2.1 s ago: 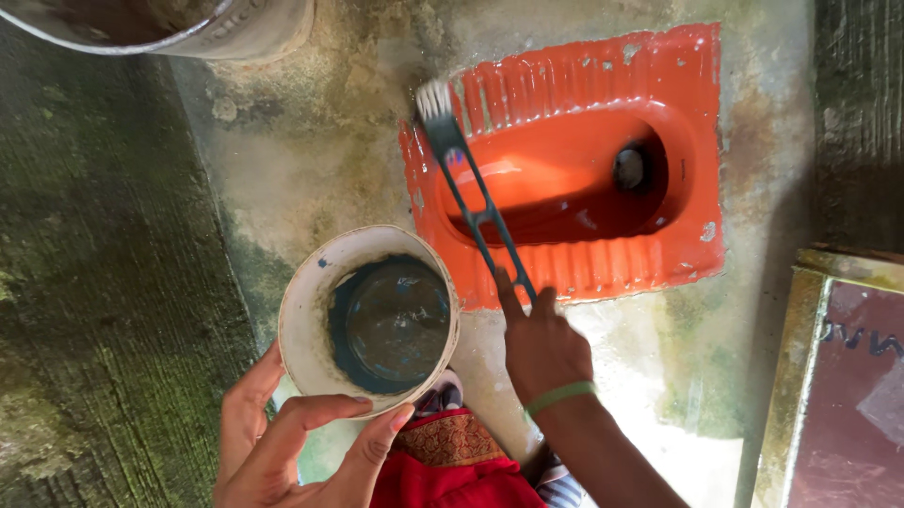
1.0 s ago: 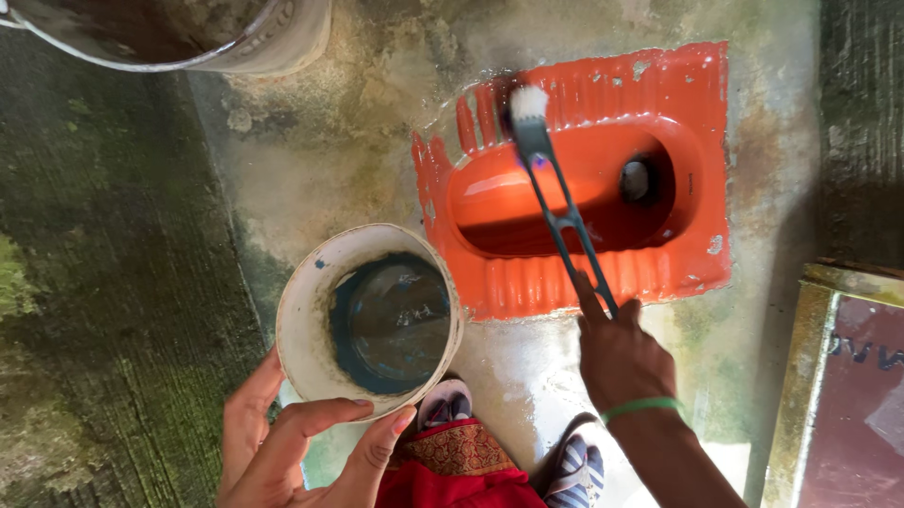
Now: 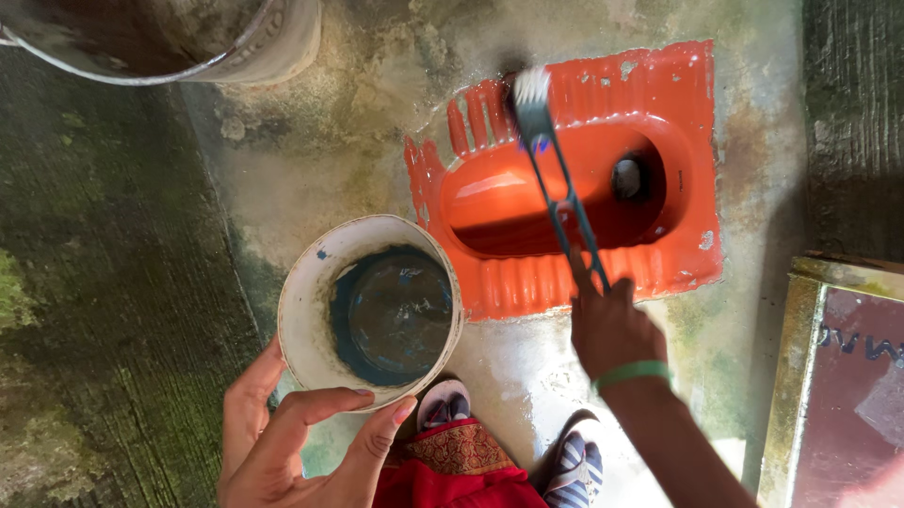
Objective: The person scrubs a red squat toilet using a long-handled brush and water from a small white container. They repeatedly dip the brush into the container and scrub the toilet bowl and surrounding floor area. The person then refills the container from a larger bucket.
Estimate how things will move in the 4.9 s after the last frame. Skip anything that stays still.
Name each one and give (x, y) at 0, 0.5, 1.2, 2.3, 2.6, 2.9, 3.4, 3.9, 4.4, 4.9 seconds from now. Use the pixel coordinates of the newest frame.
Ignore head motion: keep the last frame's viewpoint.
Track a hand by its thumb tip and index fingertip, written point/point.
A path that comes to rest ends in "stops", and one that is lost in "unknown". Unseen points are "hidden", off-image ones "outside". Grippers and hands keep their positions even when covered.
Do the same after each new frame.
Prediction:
long-handled blue toilet brush: (558, 186) (533, 188) (485, 212) (571, 136) (604, 220) (593, 175) (548, 151) (523, 160) (506, 169) (492, 200)
small white container: (370, 312) (363, 310) (366, 313) (381, 313) (384, 314) (398, 314) stops
left hand: (399, 410)/(373, 400) (392, 400)/(364, 393) (394, 404)/(366, 396) (409, 409)/(380, 402) (417, 407)/(385, 397) (424, 406)/(393, 396) (427, 409)/(397, 398) (434, 407)/(404, 393) stops
right hand: (574, 300)/(579, 247) (555, 305)/(557, 250) (545, 334)/(522, 268) (585, 256)/(590, 207) (613, 329)/(619, 276) (595, 298)/(603, 249) (564, 280)/(568, 229) (559, 284)/(552, 230) (554, 304)/(539, 238) (556, 324)/(534, 260)

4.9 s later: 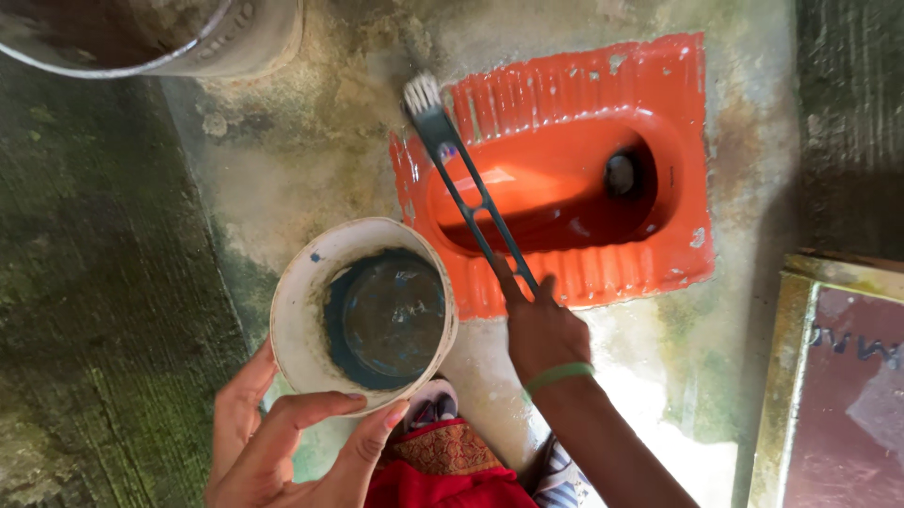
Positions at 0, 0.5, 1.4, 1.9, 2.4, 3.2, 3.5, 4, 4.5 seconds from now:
long-handled blue toilet brush: (470, 195) (525, 159) (625, 182) (640, 242) (562, 290) (403, 445) outside outside outside
small white container: (363, 315) (359, 317) (401, 303) (438, 274) (394, 295) outside outside outside outside
left hand: (395, 409)/(365, 397) (390, 412)/(361, 405) (408, 417)/(371, 404) (434, 395)/(386, 372) (412, 444)/(344, 438) outside outside outside outside
right hand: (534, 320)/(512, 255) (558, 286)/(559, 232) (630, 287)/(639, 244) (647, 306)/(655, 279) (603, 367)/(605, 333) outside/(477, 477) outside outside outside

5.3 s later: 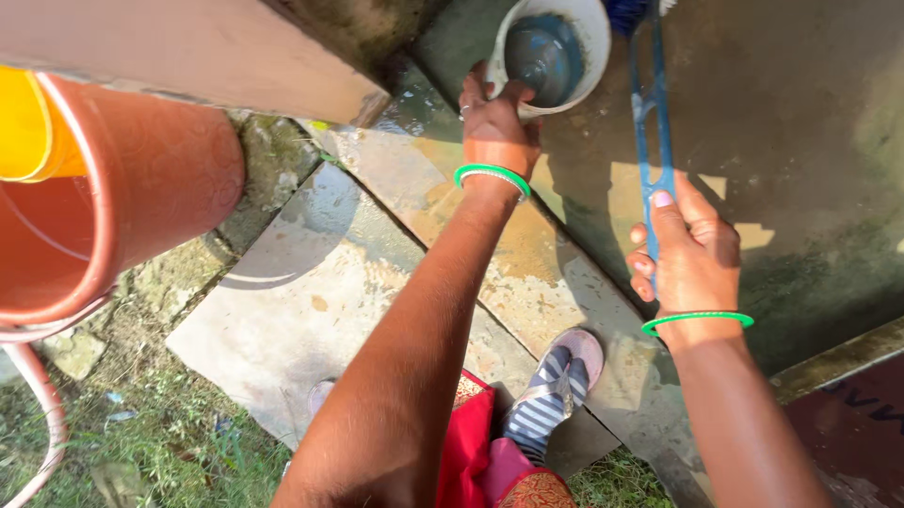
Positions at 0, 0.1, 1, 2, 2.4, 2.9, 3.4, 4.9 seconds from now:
long-handled blue toilet brush: (648, 102) (647, 92) (584, 183) (524, 161) (542, 175) (483, 104) (462, 54) (499, 110)
small yellow plastic pail: (31, 124) (31, 124) (31, 124) (181, 284) outside outside outside (88, 327)
left hand: (533, 125)/(529, 95) (525, 131)/(513, 87) (325, 236)/(246, 205) (300, 240)/(295, 230) (218, 286)/(201, 302) (309, 333)/(287, 342) (357, 320)/(342, 307) (415, 240)/(401, 208)
right hand: (658, 198)/(656, 168) (662, 182)/(659, 153) (607, 244)/(589, 245) (543, 243)/(545, 211) (555, 258)/(554, 232) (491, 213)/(507, 171) (459, 160)/(483, 111) (475, 207)/(503, 176)

